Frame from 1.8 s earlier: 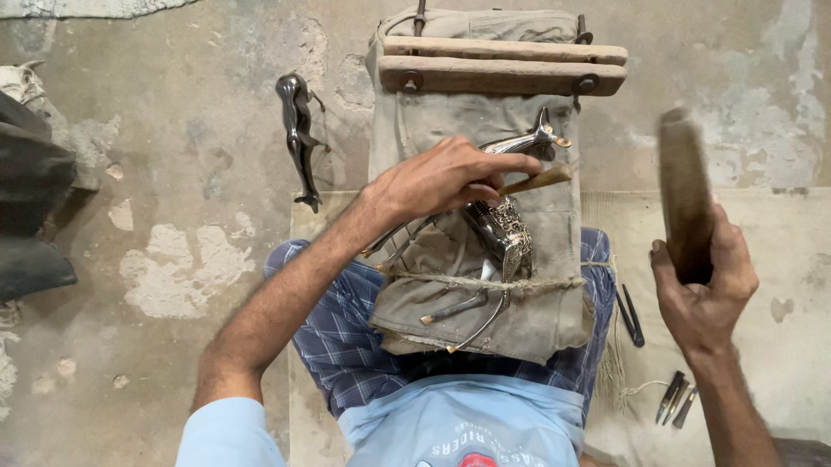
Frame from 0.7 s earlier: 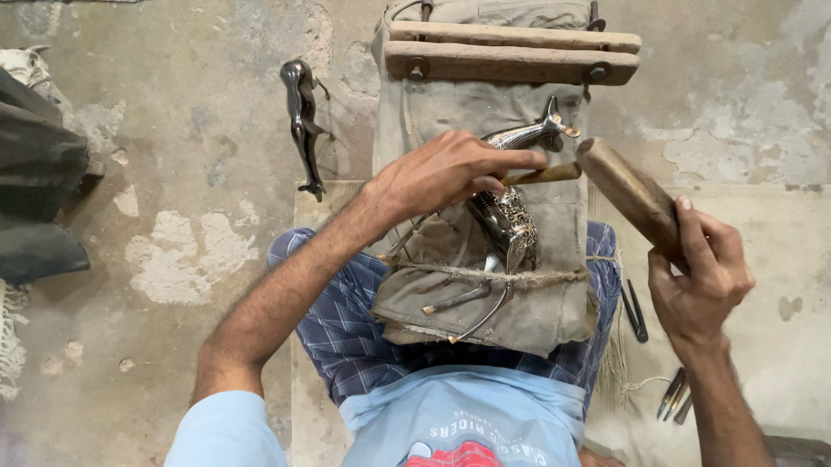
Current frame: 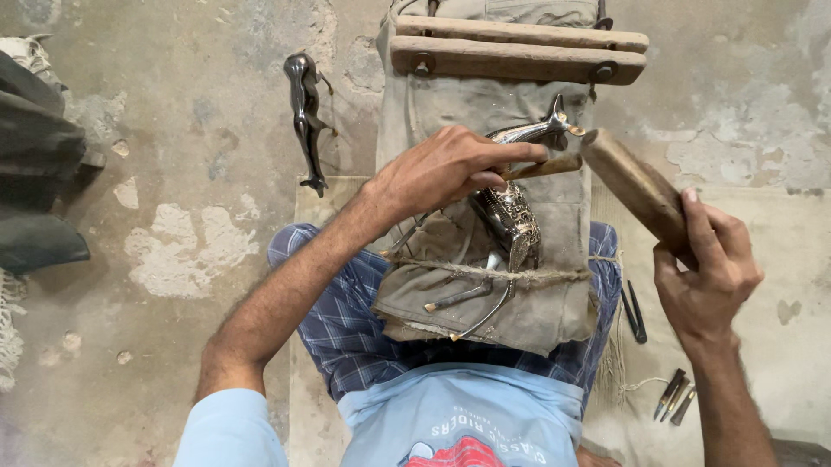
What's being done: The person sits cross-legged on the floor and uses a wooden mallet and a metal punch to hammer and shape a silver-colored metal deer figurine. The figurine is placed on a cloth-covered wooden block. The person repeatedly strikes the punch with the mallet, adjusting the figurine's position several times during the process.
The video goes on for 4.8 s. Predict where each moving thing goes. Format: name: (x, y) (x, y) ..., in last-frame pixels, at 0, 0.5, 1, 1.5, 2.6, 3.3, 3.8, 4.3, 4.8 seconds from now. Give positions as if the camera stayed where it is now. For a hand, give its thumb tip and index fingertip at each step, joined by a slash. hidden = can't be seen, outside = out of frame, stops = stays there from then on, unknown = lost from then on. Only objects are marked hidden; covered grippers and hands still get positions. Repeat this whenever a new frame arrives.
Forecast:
wooden mallet: (643, 195) (643, 187) (641, 180) (690, 168) (631, 158) (634, 157) (633, 155) (640, 151) (658, 130)
metal punch: (544, 167) (539, 160) (533, 151) (530, 144) (523, 136) (522, 135) (519, 135) (514, 138) (509, 137)
left hand: (505, 189)/(545, 151) (499, 186)/(541, 144) (497, 180)/(529, 134) (496, 176)/(529, 128) (489, 174)/(521, 121) (492, 173)/(522, 121) (487, 173)/(516, 122) (484, 178)/(513, 127) (479, 184)/(507, 126)
right hand: (672, 243)/(689, 197) (679, 237)/(695, 193) (678, 235)/(690, 177) (677, 214)/(719, 156) (658, 214)/(665, 144) (656, 217)/(665, 145) (665, 210)/(669, 136) (653, 209)/(674, 136) (651, 200)/(685, 128)

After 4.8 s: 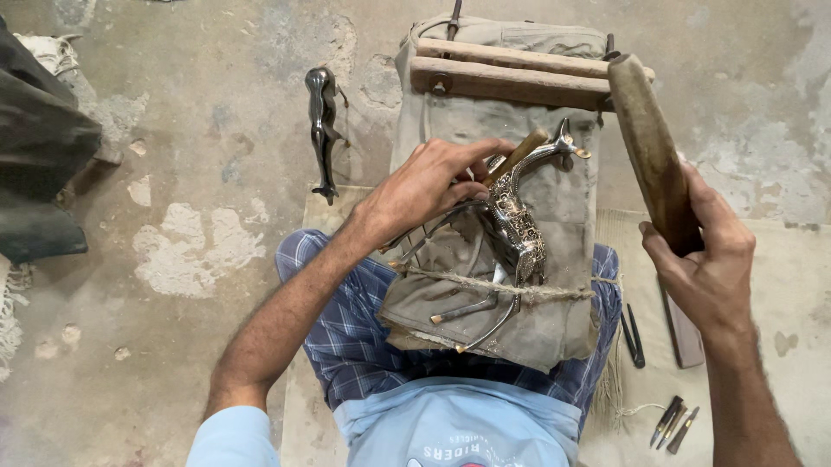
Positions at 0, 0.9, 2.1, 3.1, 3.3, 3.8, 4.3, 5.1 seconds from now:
wooden mallet: (654, 158) (650, 161) (589, 279) (627, 263) (665, 266) (644, 257) (501, 328) (525, 270)
metal punch: (515, 157) (508, 153) (396, 207) (465, 332) (411, 229) (435, 169) (448, 287) (422, 379)
engraved silver deer figurine: (515, 227) (515, 227) (528, 213) (517, 238) (515, 247) (515, 247) (519, 263) (511, 232)
left hand: (485, 200)/(514, 147) (482, 196)/(507, 144) (411, 221)/(418, 230) (470, 341)/(459, 342) (412, 249)/(424, 238) (442, 209)/(450, 170) (437, 290)/(453, 265) (422, 393)/(450, 349)
right hand: (647, 224)/(680, 158) (644, 230)/(674, 160) (564, 317)/(579, 273) (596, 307)/(613, 246) (626, 308)/(640, 254) (620, 302)/(636, 256) (472, 387)/(480, 331) (457, 334)/(488, 289)

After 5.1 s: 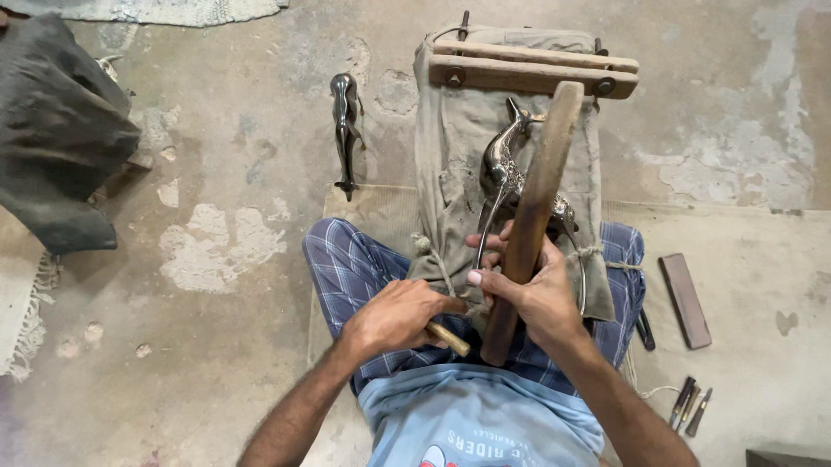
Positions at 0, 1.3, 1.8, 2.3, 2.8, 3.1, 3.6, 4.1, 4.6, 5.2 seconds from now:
wooden mallet: (532, 218) (650, 223) (640, 176) (617, 160) (613, 116) (615, 113) (600, 91) (585, 74) (580, 86) (570, 73)
metal punch: (445, 336) (468, 143) (498, 152) (499, 159) (494, 161) (491, 160) (486, 151) stops
engraved silver deer figurine: (518, 191) (525, 216) stops
left hand: (446, 348)/(469, 308) (472, 173)/(465, 127) (488, 188)/(499, 134) (485, 193)/(501, 151) (481, 191)/(495, 151) (480, 191)/(493, 152) (483, 187)/(489, 145) stops
right hand: (478, 279)/(502, 241) (633, 276)/(653, 223) (640, 242)/(663, 188) (634, 212)/(645, 146) (663, 168)/(643, 87) (668, 176)/(647, 89) (652, 138)/(627, 62) (647, 124)/(607, 54) (655, 123)/(610, 55) (643, 106)/(591, 50)

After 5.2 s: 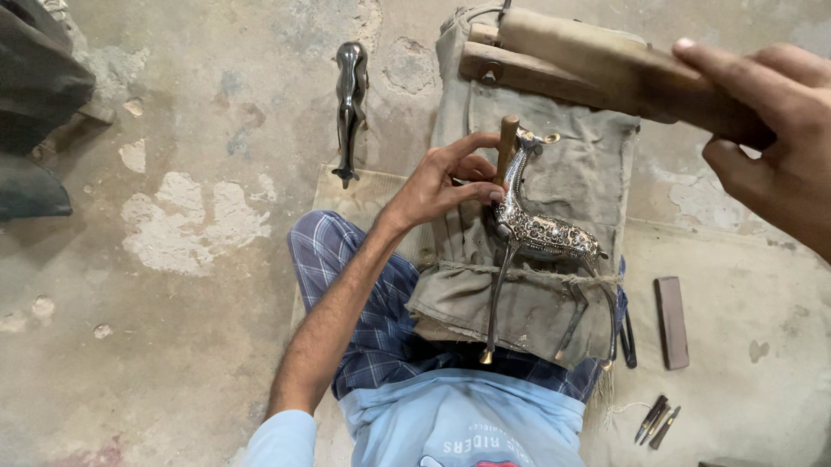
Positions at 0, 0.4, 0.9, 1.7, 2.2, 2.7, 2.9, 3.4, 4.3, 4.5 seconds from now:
wooden mallet: (643, 80) (642, 81) (659, 60) (647, 60) (628, 87) (631, 108) (632, 94) (634, 99) (635, 72) (634, 115)
right hand: (722, 141)/(680, 58) (721, 140)/(678, 55) (723, 131)/(684, 46) (727, 124)/(678, 44) (719, 122)/(660, 54) (719, 130)/(651, 81) (723, 129)/(666, 61) (727, 124)/(669, 63) (726, 122)/(673, 54) (730, 139)/(665, 75)

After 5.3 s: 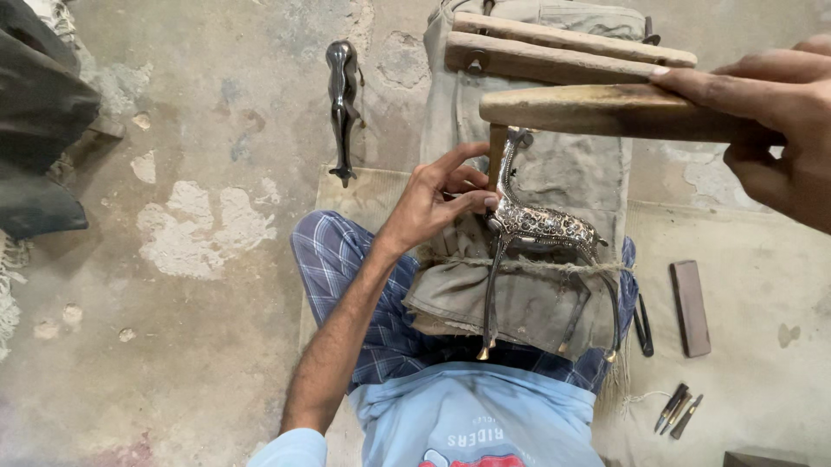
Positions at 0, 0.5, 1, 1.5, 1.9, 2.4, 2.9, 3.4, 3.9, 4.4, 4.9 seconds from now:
wooden mallet: (634, 113) (632, 120) (642, 96) (638, 115) (621, 154) (621, 151) (643, 129) (647, 137) (646, 132) (656, 131) (649, 154)
metal punch: (496, 156) (498, 164) (492, 166) (491, 170) (494, 180) (499, 181) (501, 186) (502, 187) (500, 186) (499, 183) (498, 174)
left hand: (490, 196)/(494, 148) (489, 200)/(497, 153) (486, 202)/(490, 154) (485, 204)/(490, 160) (484, 207)/(492, 163) (487, 210)/(496, 168) (489, 213)/(500, 169) (489, 213)/(500, 169) (489, 214)/(499, 170) (490, 214)/(499, 171) (497, 213)/(494, 164)
right hand: (737, 134)/(666, 67) (733, 139)/(665, 71) (734, 155)/(693, 71) (726, 165)/(689, 83) (716, 171)/(663, 110) (719, 178)/(671, 118) (722, 177)/(688, 104) (719, 189)/(691, 113) (721, 184)/(693, 110) (724, 187)/(695, 112) (735, 195)/(700, 123)

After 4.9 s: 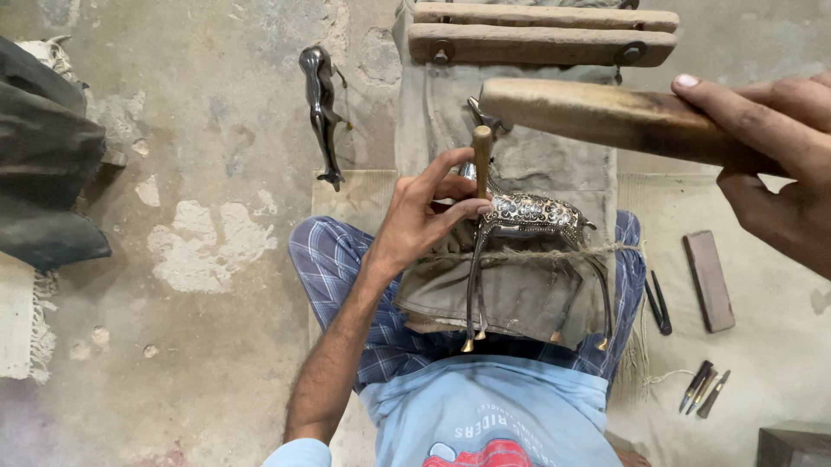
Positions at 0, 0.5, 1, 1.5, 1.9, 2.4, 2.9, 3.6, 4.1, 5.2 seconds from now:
wooden mallet: (636, 123) (651, 120) (646, 117) (663, 135) (642, 164) (647, 169) (632, 173) (649, 167) (674, 144) (668, 142)
metal punch: (482, 162) (482, 163) (498, 170) (500, 174) (511, 176) (518, 176) (516, 175) (518, 184) (513, 179) (508, 189)
left hand: (484, 204)/(476, 152) (484, 205)/(476, 154) (485, 213)/(491, 159) (490, 217)/(495, 163) (491, 217)/(507, 163) (494, 217)/(512, 165) (496, 218)/(509, 165) (493, 221)/(514, 169) (492, 223)/(505, 167) (489, 229)/(502, 173)
right hand: (740, 158)/(687, 82) (736, 171)/(702, 81) (707, 178)/(681, 90) (716, 198)/(711, 114) (709, 208)/(691, 137) (700, 215)/(685, 143) (687, 220)/(668, 154) (684, 216)/(685, 143) (690, 216)/(710, 140) (683, 210)/(705, 129)

